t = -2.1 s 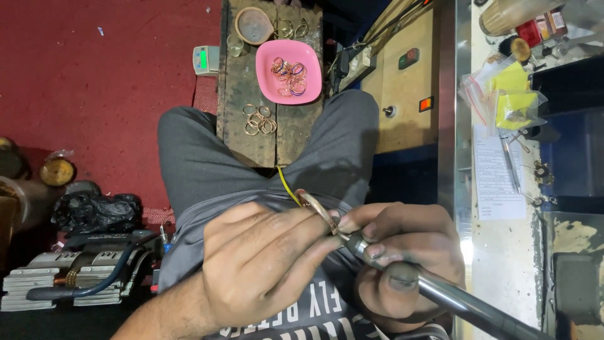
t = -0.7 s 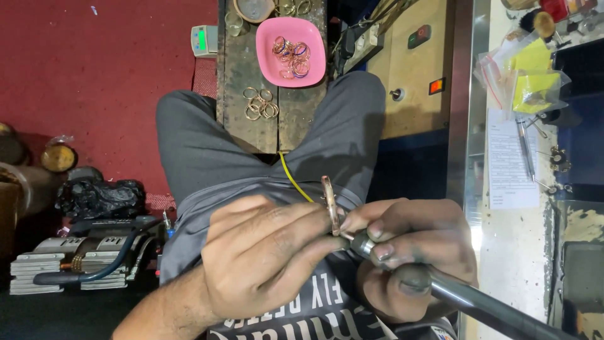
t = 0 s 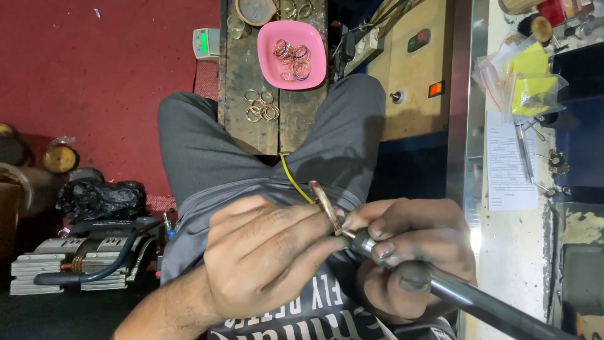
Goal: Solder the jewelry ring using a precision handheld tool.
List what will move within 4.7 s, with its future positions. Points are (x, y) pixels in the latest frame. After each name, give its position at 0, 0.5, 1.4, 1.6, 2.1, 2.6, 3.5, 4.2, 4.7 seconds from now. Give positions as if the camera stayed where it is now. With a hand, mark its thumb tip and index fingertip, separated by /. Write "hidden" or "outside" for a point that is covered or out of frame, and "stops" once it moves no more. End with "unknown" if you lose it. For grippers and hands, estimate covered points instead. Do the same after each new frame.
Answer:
large gold hoop ring: (326, 206) (315, 211) (312, 210) (311, 210) (316, 207) (324, 205) (329, 206) (328, 206) (322, 208)
metal rotary handpiece tool: (453, 290) (442, 289) (438, 290) (436, 291) (445, 287) (451, 288) (450, 294) stops
right hand: (414, 271)/(392, 253) (402, 264)/(383, 252) (399, 268)/(378, 250) (397, 268)/(377, 247) (409, 266)/(382, 247) (413, 265)/(385, 248) (400, 272)/(386, 256) (415, 270)/(384, 252) (411, 273)/(385, 252)

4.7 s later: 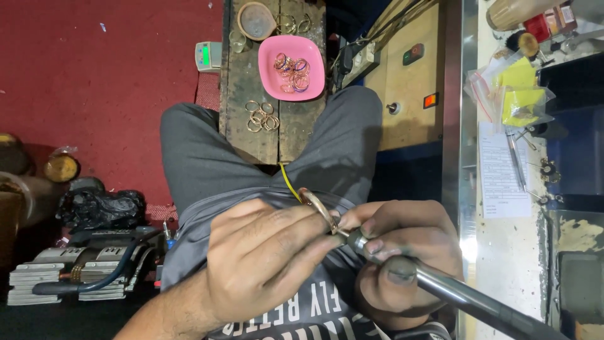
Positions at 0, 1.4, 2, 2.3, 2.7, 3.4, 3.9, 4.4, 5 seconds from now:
large gold hoop ring: (320, 209) (305, 175) (315, 174) (312, 200) (307, 203) (304, 229) (302, 231) (305, 229) (314, 230)
metal rotary handpiece tool: (444, 288) (467, 266) (487, 263) (501, 310) (458, 322) (440, 329) (434, 327) (438, 331) (453, 333)
left hand: (341, 236)/(330, 225) (322, 206)/(313, 187) (326, 204)/(321, 192) (324, 218)/(314, 199) (322, 230)/(309, 209) (331, 249)/(318, 240) (328, 246)/(316, 240) (329, 252)/(321, 234) (329, 260)/(329, 234)
right hand: (404, 267)/(380, 251) (434, 237)/(449, 219) (462, 246)/(419, 206) (455, 281)/(401, 249) (423, 306)/(376, 269) (397, 305)/(366, 272) (390, 300)/(358, 268) (394, 305)/(361, 273) (429, 318)/(390, 279)

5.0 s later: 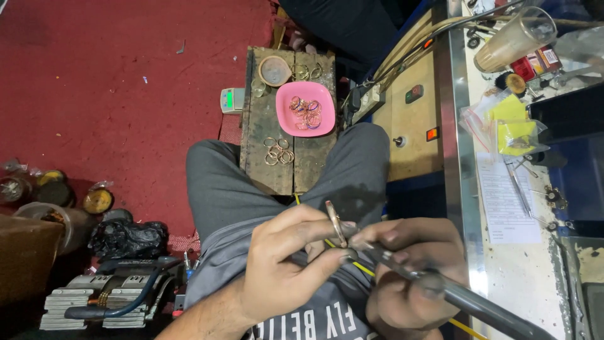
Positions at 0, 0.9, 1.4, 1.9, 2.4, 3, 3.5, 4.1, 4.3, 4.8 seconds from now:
large gold hoop ring: (336, 223) (327, 211) (335, 209) (336, 205) (338, 208) (332, 207) (339, 212) (341, 214) stops
metal rotary handpiece tool: (453, 295) (451, 287) (452, 285) (448, 281) (442, 276) (455, 282) (453, 286) (448, 283) (446, 283) (451, 286)
left hand: (349, 249)/(349, 226) (344, 240)/(345, 216) (342, 235)/(350, 229) (336, 231)/(352, 218) (342, 234)/(342, 204) (344, 234)/(337, 218) (354, 239)/(343, 222) (354, 242)/(342, 220) (352, 240)/(344, 223) (351, 246)/(347, 226)
right hand: (431, 279)/(400, 259) (434, 275)/(422, 243) (437, 275)/(424, 244) (432, 273)/(422, 240) (425, 266)/(416, 233) (453, 289)/(408, 250) (425, 271)/(391, 250) (421, 263)/(386, 251) (421, 266)/(386, 253) (426, 269)/(392, 254)

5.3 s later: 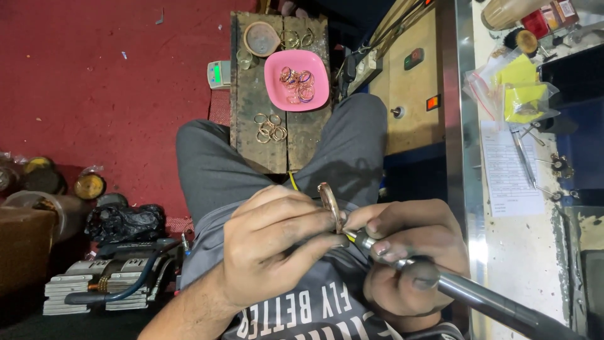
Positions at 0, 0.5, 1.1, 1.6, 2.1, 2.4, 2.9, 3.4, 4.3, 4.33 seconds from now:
large gold hoop ring: (330, 207) (327, 208) (317, 216) (323, 217) (319, 222) (314, 227) (313, 229) (312, 229) (316, 224) (317, 224)
metal rotary handpiece tool: (451, 285) (452, 289) (447, 287) (449, 289) (442, 297) stops
left hand: (342, 238)/(336, 222) (345, 239)/(336, 222) (343, 240)/(332, 227) (346, 242)/(336, 232) (349, 242)/(332, 226) (348, 242)/(327, 230) (345, 242)/(329, 232) stops
right hand: (427, 269)/(386, 251) (417, 269)/(378, 250) (412, 267)/(377, 249) (430, 277)/(390, 259) (416, 281)/(385, 262) (403, 289)/(381, 263) (402, 287)/(381, 264) (372, 281)/(386, 271) (388, 286)/(382, 264) (388, 286)/(381, 265)

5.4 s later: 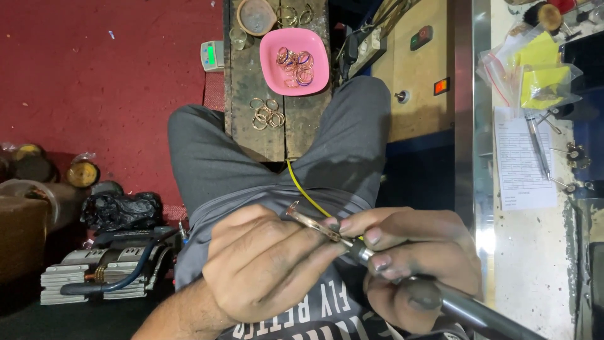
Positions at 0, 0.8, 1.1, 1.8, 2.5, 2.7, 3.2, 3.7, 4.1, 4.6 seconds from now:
large gold hoop ring: (312, 224) (310, 224) (311, 224) (314, 220) (318, 217) (320, 214) (331, 211) (336, 212) (334, 215) (317, 224)
metal rotary handpiece tool: (446, 300) (439, 300) (443, 302) (444, 303) (447, 301) (451, 304) (463, 301) stops
right hand: (416, 285)/(388, 262) (365, 275)/(379, 265) (381, 283)/(384, 267) (420, 289)/(386, 266) (378, 272)/(386, 266) (410, 284)/(387, 264) (425, 278)/(391, 265) (429, 276)/(390, 259) (422, 274)/(386, 263) (414, 272)/(384, 258)

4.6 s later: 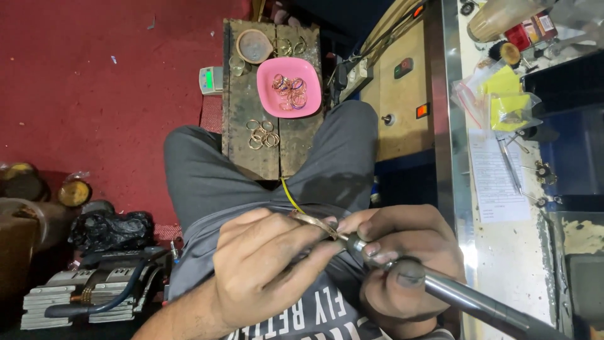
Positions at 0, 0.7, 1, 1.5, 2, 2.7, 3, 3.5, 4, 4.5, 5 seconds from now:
large gold hoop ring: (316, 224) (309, 220) (308, 218) (308, 217) (310, 217) (312, 217) (314, 215) (318, 215) stops
metal rotary handpiece tool: (444, 288) (427, 285) (425, 280) (422, 280) (424, 279) (436, 277) (438, 276) (438, 280) stops
left hand: (342, 243)/(326, 234) (333, 234)/(319, 225) (334, 232)/(319, 225) (332, 232)/(319, 224) (333, 231)/(322, 224) (334, 239)/(322, 226) (334, 240)/(322, 225) (333, 244)/(322, 229) stops
right hand: (402, 261)/(376, 254) (391, 262)/(365, 251) (387, 256)/(364, 247) (386, 259)/(361, 249) (389, 256)/(363, 247) (388, 246)/(367, 248) (386, 246)/(368, 248) (392, 255)/(368, 252) (394, 252)/(370, 253) (399, 252)/(373, 252) (401, 256)/(373, 255)

